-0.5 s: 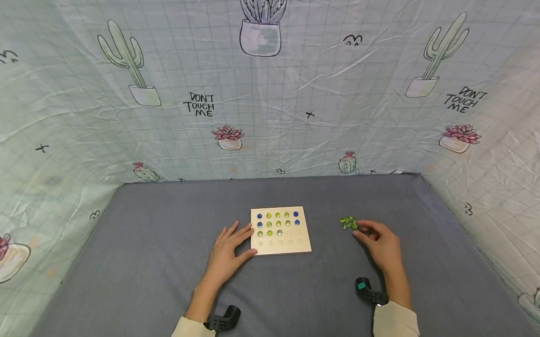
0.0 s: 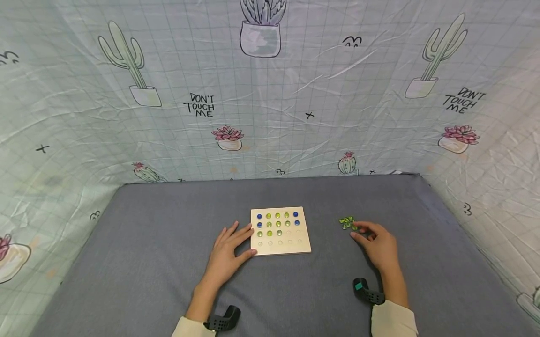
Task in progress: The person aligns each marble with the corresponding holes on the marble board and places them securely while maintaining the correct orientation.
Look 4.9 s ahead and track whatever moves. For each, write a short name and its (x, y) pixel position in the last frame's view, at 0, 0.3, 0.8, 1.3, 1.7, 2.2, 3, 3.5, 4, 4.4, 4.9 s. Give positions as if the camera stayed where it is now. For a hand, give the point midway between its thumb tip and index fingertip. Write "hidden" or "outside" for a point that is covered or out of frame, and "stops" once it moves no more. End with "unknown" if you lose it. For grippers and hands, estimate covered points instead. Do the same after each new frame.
green glass marble: (354, 227) (355, 230) (355, 231) (353, 228) (344, 225) (329, 224) (317, 223) (311, 224) (301, 225) (293, 227) (290, 230)
right hand: (352, 230) (352, 231) (353, 231) (352, 229) (343, 225) (327, 223) (314, 224) (307, 225) (297, 227) (289, 229) (286, 232)

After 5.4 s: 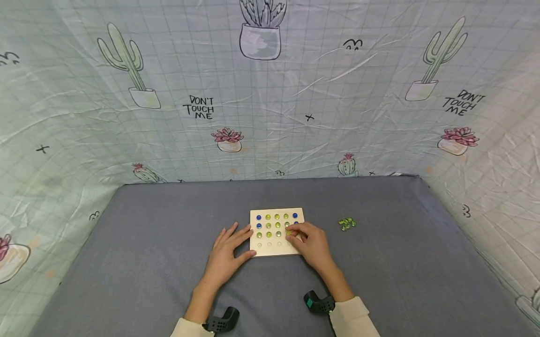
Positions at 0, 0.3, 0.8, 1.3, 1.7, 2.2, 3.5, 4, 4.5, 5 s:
right hand: (284, 235) (284, 235) (284, 235) (284, 235) (284, 235) (288, 232) (331, 225) (343, 226) stops

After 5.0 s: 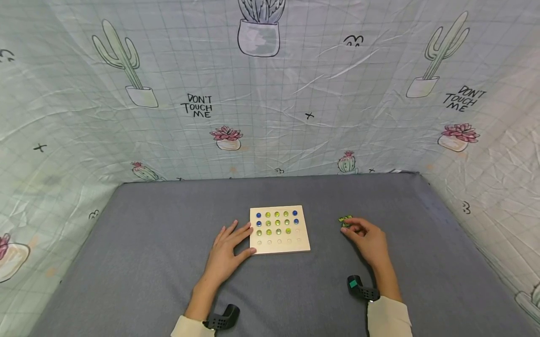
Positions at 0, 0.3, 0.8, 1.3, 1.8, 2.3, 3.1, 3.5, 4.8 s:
green glass marble: (343, 226) (343, 226) (343, 227) (343, 228) (342, 229) (342, 230) (341, 232) (342, 231) (329, 225)
right hand: (342, 226) (342, 227) (341, 228) (341, 229) (340, 229) (340, 231) (339, 232) (339, 232) (326, 225)

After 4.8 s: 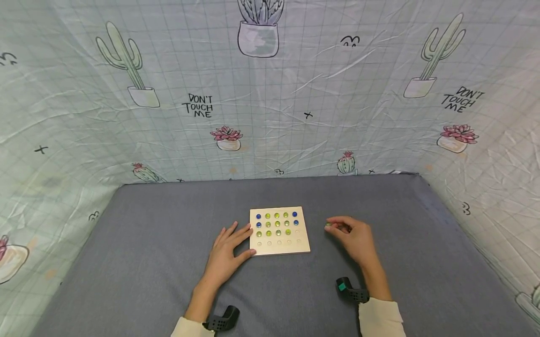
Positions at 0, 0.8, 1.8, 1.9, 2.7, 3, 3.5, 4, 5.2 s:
green glass marble: (328, 226) (311, 226) (299, 231) stops
right hand: (325, 225) (308, 228) (295, 233) (295, 233) (294, 233) (294, 232) (295, 232) (297, 229) (339, 219)

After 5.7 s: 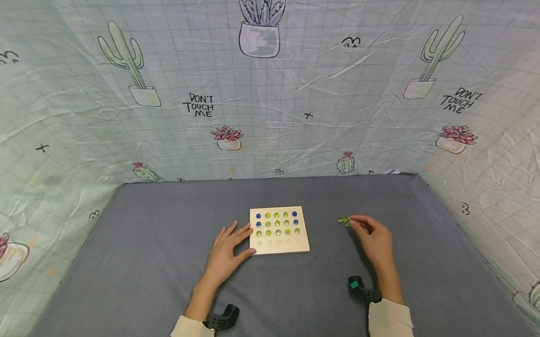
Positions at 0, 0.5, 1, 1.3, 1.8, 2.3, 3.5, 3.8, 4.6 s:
green glass marble: (347, 225) (347, 225) (347, 225) (346, 226) (347, 229) (346, 228) (346, 228) (345, 227) (333, 225)
right hand: (350, 221) (346, 224) (345, 226) (345, 227) (344, 229) (344, 229) (344, 229) (344, 228) (332, 226)

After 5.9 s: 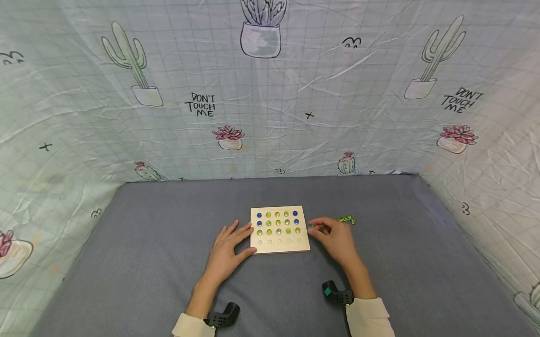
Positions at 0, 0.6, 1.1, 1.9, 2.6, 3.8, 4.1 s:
green glass marble: (310, 227) (302, 227) (288, 230) (269, 235) (260, 241) stops
right hand: (308, 229) (299, 230) (284, 233) (264, 238) (256, 242) stops

